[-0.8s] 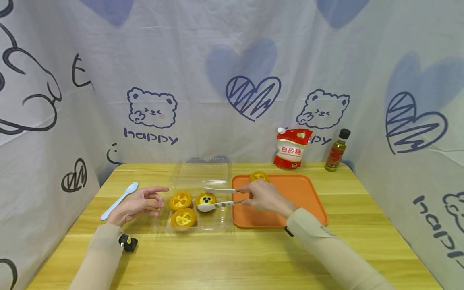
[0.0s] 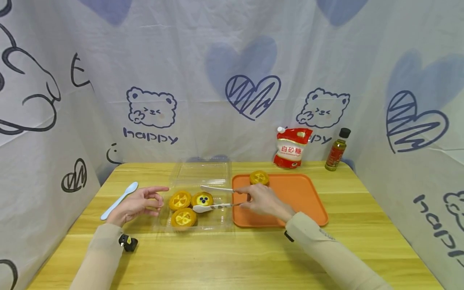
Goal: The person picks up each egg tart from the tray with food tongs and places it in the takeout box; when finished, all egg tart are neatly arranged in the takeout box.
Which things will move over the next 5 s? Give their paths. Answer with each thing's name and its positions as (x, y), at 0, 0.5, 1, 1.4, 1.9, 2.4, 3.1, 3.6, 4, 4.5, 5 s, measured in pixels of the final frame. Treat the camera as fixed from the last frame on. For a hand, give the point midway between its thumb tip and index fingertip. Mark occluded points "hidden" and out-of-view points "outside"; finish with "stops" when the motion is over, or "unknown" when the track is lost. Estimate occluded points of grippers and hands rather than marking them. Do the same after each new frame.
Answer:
white-tipped food tongs: (228, 197) (234, 194) (246, 190) (257, 188) (268, 187) (278, 185) (285, 185) (283, 187) (284, 187) (282, 188) (278, 186)
right hand: (235, 196) (242, 193) (251, 190) (261, 189) (270, 187) (280, 187) (285, 185) (283, 186) (284, 186) (284, 187) (280, 187)

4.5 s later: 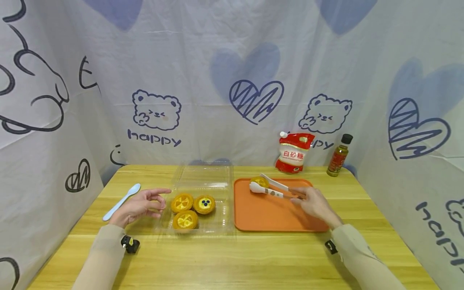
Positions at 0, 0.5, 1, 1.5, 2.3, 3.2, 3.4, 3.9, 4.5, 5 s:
white-tipped food tongs: (284, 192) (280, 190) (274, 190) (265, 195) (249, 207) (241, 205) (242, 204) (244, 204) (248, 201) (256, 196)
egg tart with orange fruit pieces: (259, 184) (252, 181) (243, 181) (233, 189) (217, 210) (214, 218) stops
right hand: (285, 191) (282, 191) (275, 192) (268, 194) (254, 204) (247, 201) (246, 200) (249, 199) (253, 198) (261, 195)

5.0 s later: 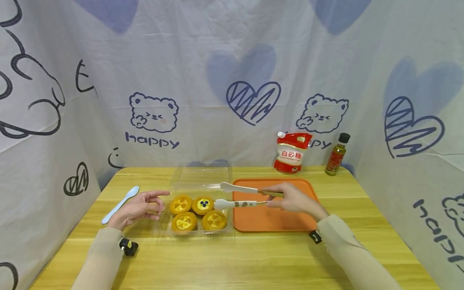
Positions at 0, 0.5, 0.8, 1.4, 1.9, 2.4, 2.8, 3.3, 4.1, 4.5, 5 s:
white-tipped food tongs: (254, 197) (264, 197) (271, 194) (285, 190) (302, 191) (318, 192) (326, 192) (336, 192) (335, 197) stops
right hand: (259, 196) (268, 199) (274, 196) (287, 195) (301, 195) (316, 197) (323, 197) (330, 197) (329, 203) (330, 203) (332, 206)

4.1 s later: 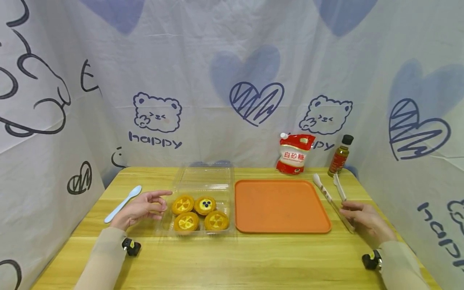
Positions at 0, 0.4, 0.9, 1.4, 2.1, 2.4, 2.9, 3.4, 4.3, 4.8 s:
left hand: (171, 197) (171, 197) (171, 197) (171, 197) (171, 195) (173, 190) (177, 180) (178, 179) (178, 178) (176, 174)
right hand: (332, 205) (332, 205) (335, 208) (337, 210) (329, 197) (309, 195) (274, 193) (247, 189) (231, 182) (231, 177)

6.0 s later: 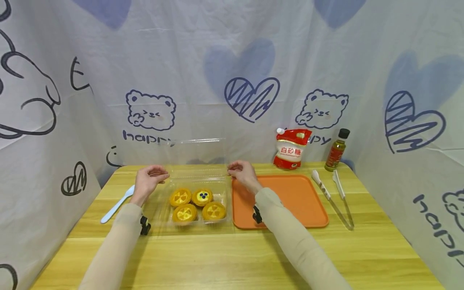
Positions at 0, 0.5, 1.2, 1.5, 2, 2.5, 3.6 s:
clear plastic takeout box: (197, 189) (196, 194) (195, 198) stops
left hand: (169, 171) (167, 175) (162, 180) (164, 187) (163, 198) (163, 202) (163, 203)
right hand: (227, 169) (228, 172) (227, 177) (226, 185) (226, 194) (227, 200) (227, 200)

